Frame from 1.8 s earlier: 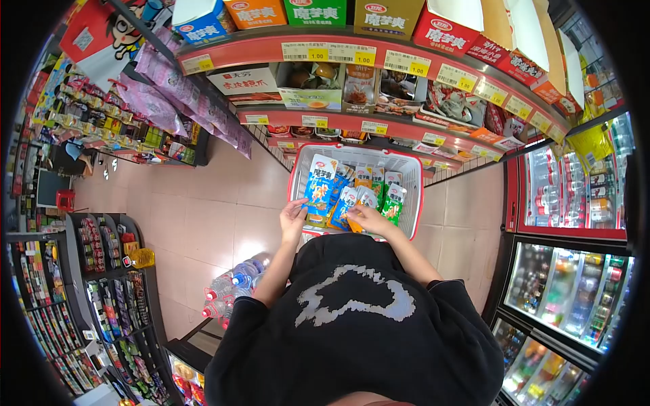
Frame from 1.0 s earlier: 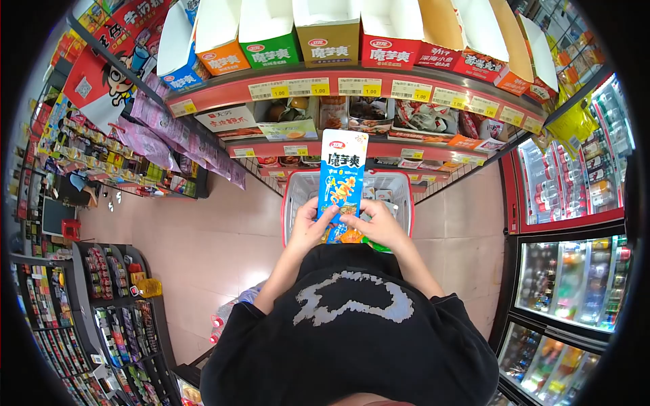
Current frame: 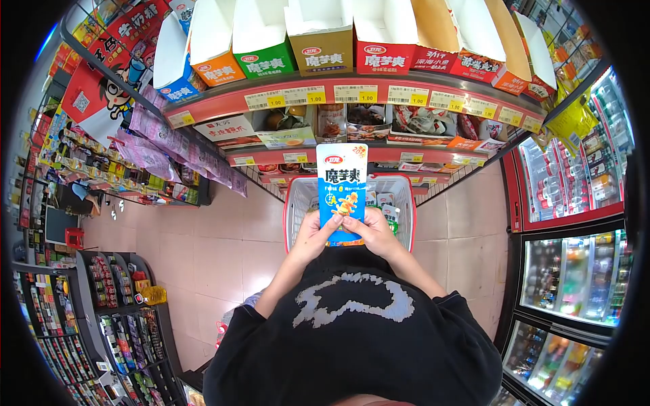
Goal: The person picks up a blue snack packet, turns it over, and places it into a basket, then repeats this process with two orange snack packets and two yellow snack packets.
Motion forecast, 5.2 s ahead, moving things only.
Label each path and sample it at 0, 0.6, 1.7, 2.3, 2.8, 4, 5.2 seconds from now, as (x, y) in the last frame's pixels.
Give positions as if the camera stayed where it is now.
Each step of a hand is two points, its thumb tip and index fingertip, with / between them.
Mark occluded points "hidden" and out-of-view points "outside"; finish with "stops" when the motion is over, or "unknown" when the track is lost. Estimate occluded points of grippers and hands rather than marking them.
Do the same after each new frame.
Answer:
blue snack packet: (342, 191) (340, 197) (345, 212) (338, 207) (352, 194) (204, 104) (190, 29)
left hand: (338, 216)/(347, 215) (329, 213)/(337, 207) (342, 224)/(344, 219) (338, 220)/(343, 217) (338, 214)/(332, 191) (193, 164)/(150, 138) (189, 84)/(146, 82)
right hand: (345, 220)/(339, 225) (346, 220)/(338, 219) (343, 223)/(339, 223) (341, 225)/(336, 227) (346, 218)/(356, 214) (222, 115)/(223, 113) (197, 5)/outside

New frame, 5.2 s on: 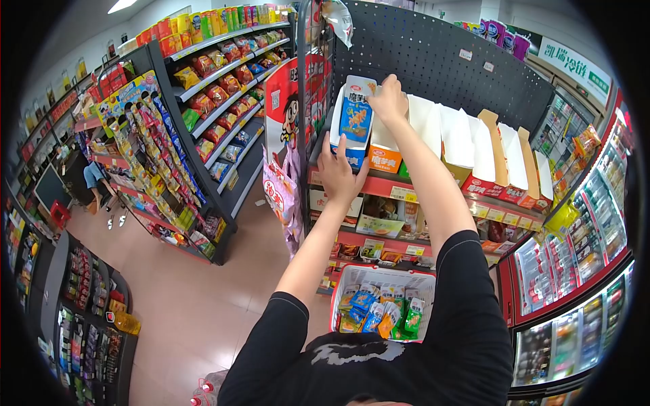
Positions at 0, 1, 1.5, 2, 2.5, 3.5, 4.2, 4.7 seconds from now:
blue snack packet: (357, 313) (357, 313) (355, 315) (364, 312) (397, 294) (421, 291) stops
left hand: (365, 158)/(343, 135) (364, 314)/(359, 304) (356, 316)/(354, 315) (355, 315)/(357, 316) (367, 305)/(375, 314) (418, 279)/(419, 280) stops
right hand: (372, 96)/(386, 83) (397, 338)/(395, 329) (402, 345)/(403, 338) (393, 334)/(393, 329) (402, 288)/(395, 292) (426, 280)/(417, 282) (433, 275)/(424, 279) (422, 293)/(416, 290)

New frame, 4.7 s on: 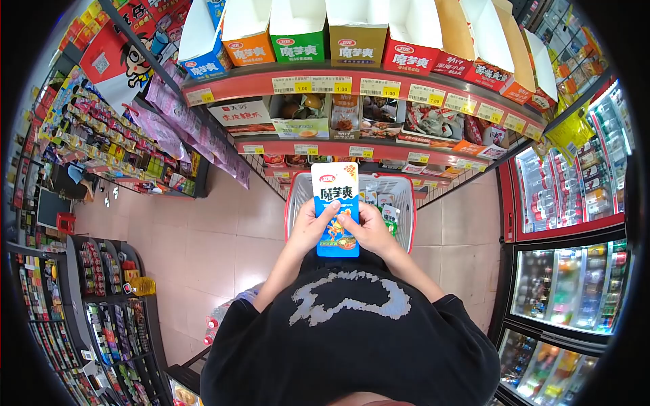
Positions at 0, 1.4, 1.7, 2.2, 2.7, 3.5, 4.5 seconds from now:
blue snack packet: (336, 209) (284, 209) (299, 209) (232, 74) (200, 10) (216, 6) (216, 6)
left hand: (335, 204)/(342, 202) (292, 209)/(296, 220) (281, 203)/(293, 206) (202, 123)/(187, 106) (217, 53)/(173, 48) (224, 56)/(175, 53) (317, 259)/(312, 252)
right hand: (338, 219)/(333, 214) (331, 233)/(324, 224) (316, 214)/(312, 206) (254, 76)/(258, 65) outside (237, 43)/(224, 31) (349, 235)/(350, 220)

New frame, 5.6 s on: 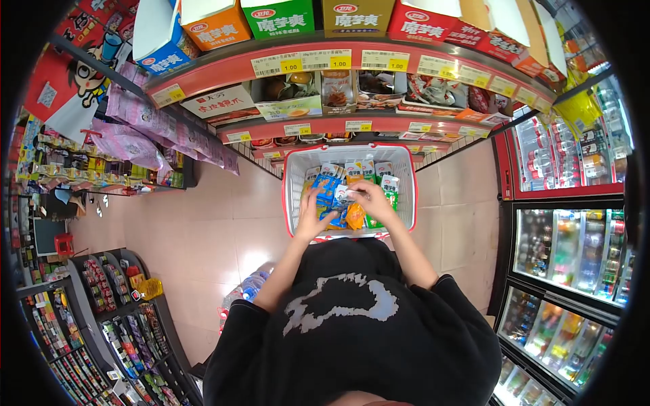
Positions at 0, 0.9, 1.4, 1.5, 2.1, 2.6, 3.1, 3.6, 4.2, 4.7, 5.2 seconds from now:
blue snack packet: (339, 205) (373, 181) (360, 195) (359, 195) (334, 202) (332, 212) (337, 210) (338, 217) (324, 197) outside outside
left hand: (334, 212)/(320, 191) (364, 198)/(368, 190) (358, 212)/(362, 202) (357, 213)/(362, 203) (330, 219)/(338, 214) (330, 234)/(337, 225) (327, 234)/(335, 222) (328, 240)/(339, 232) (317, 223)/(313, 218) (177, 57)/(98, 77) (180, 49)/(126, 62)
right hand: (352, 194)/(351, 191) (373, 189)/(365, 188) (362, 207)/(352, 205) (361, 207)/(350, 205) (334, 231)/(326, 220) (332, 240)/(322, 236) (337, 238)/(327, 235) (348, 230)/(336, 233) (340, 189)/(338, 180) unknown

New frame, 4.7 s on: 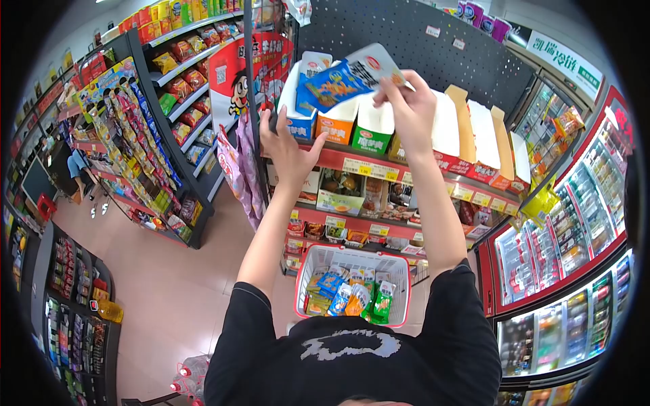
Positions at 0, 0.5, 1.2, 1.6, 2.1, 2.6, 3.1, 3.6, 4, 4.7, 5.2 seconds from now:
blue snack packet: (352, 79) (310, 85) stops
blue snack packet: (340, 299) (340, 299) (340, 299) (340, 299) (340, 299) (339, 303) (341, 296) (355, 267) (345, 256) (353, 255) (361, 128)
left hand: (324, 134)/(284, 108) (314, 129)/(284, 111) (314, 130)/(283, 113) (316, 237)/(302, 222) (322, 321)/(318, 312) (324, 320)/(318, 312) (333, 310)/(327, 299) (350, 270)/(350, 267) (350, 263)/(349, 276) (341, 251)/(349, 259) (314, 160)/(297, 141)
right hand: (384, 81)/(385, 85) (324, 67)/(325, 63) (325, 75)/(339, 52) (355, 241)/(354, 230) (346, 307)/(344, 300) (344, 294)/(342, 287) (351, 286)/(354, 284) (388, 244)/(384, 240) (373, 257)/(364, 251) (390, 244)/(371, 244) (385, 131)/(384, 123)

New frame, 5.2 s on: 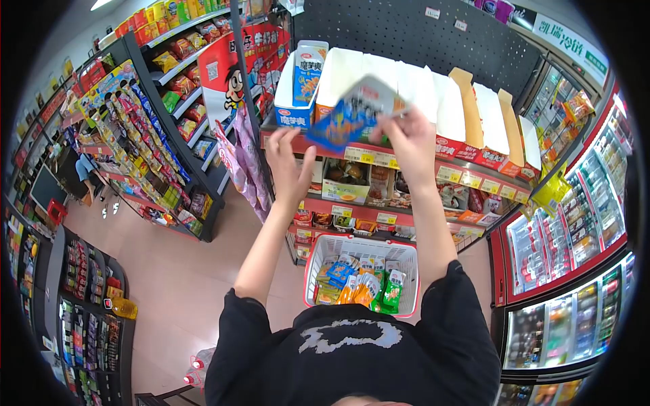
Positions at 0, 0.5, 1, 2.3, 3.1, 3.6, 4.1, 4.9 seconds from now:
blue snack packet: (356, 115) (301, 69) (307, 79) stops
blue snack packet: (342, 271) (342, 271) (342, 271) (342, 268) (340, 265) (350, 248) (351, 246) (366, 248)
left hand: (311, 150)/(293, 132) (312, 121)/(279, 101) (312, 120)/(280, 101) (327, 307)/(320, 292) (321, 304)/(316, 292) (341, 237)/(344, 235) (354, 233)/(354, 228) (366, 247)/(369, 239)
right hand: (381, 117)/(380, 109) (315, 50)/(319, 48) (326, 57)/(338, 39) (332, 276)/(337, 273) (350, 264)/(343, 266) (390, 263)/(364, 262) (361, 255)/(356, 248) (369, 252)/(363, 253)

